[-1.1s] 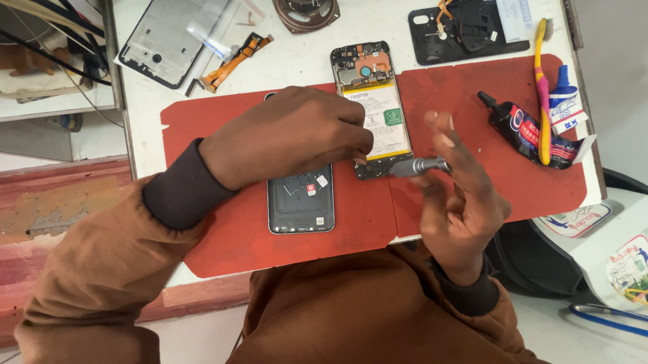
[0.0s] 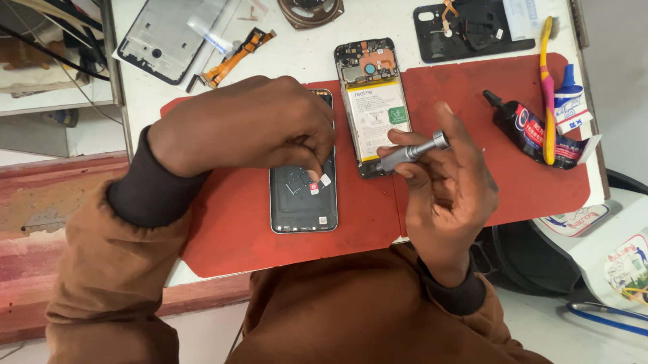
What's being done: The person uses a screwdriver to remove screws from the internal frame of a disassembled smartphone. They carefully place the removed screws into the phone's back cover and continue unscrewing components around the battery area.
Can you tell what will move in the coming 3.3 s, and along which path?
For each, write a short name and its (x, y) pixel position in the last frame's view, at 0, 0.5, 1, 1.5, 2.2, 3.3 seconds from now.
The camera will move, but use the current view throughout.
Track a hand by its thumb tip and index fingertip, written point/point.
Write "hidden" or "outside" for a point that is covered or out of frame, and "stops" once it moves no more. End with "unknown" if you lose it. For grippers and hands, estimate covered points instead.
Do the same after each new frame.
silver precision screwdriver: (410, 153) (397, 159) (378, 167) (374, 166) (364, 165) (389, 163)
left hand: (311, 172)/(312, 160) (307, 182)/(305, 161) (333, 155)/(334, 143) (336, 171)/(342, 157) (333, 169)/(341, 154) (344, 178)/(344, 161)
right hand: (404, 157)/(448, 114) (389, 163)/(416, 124) (363, 169)/(373, 145) (362, 170)/(371, 145) (390, 168)/(361, 150) (397, 161)/(401, 130)

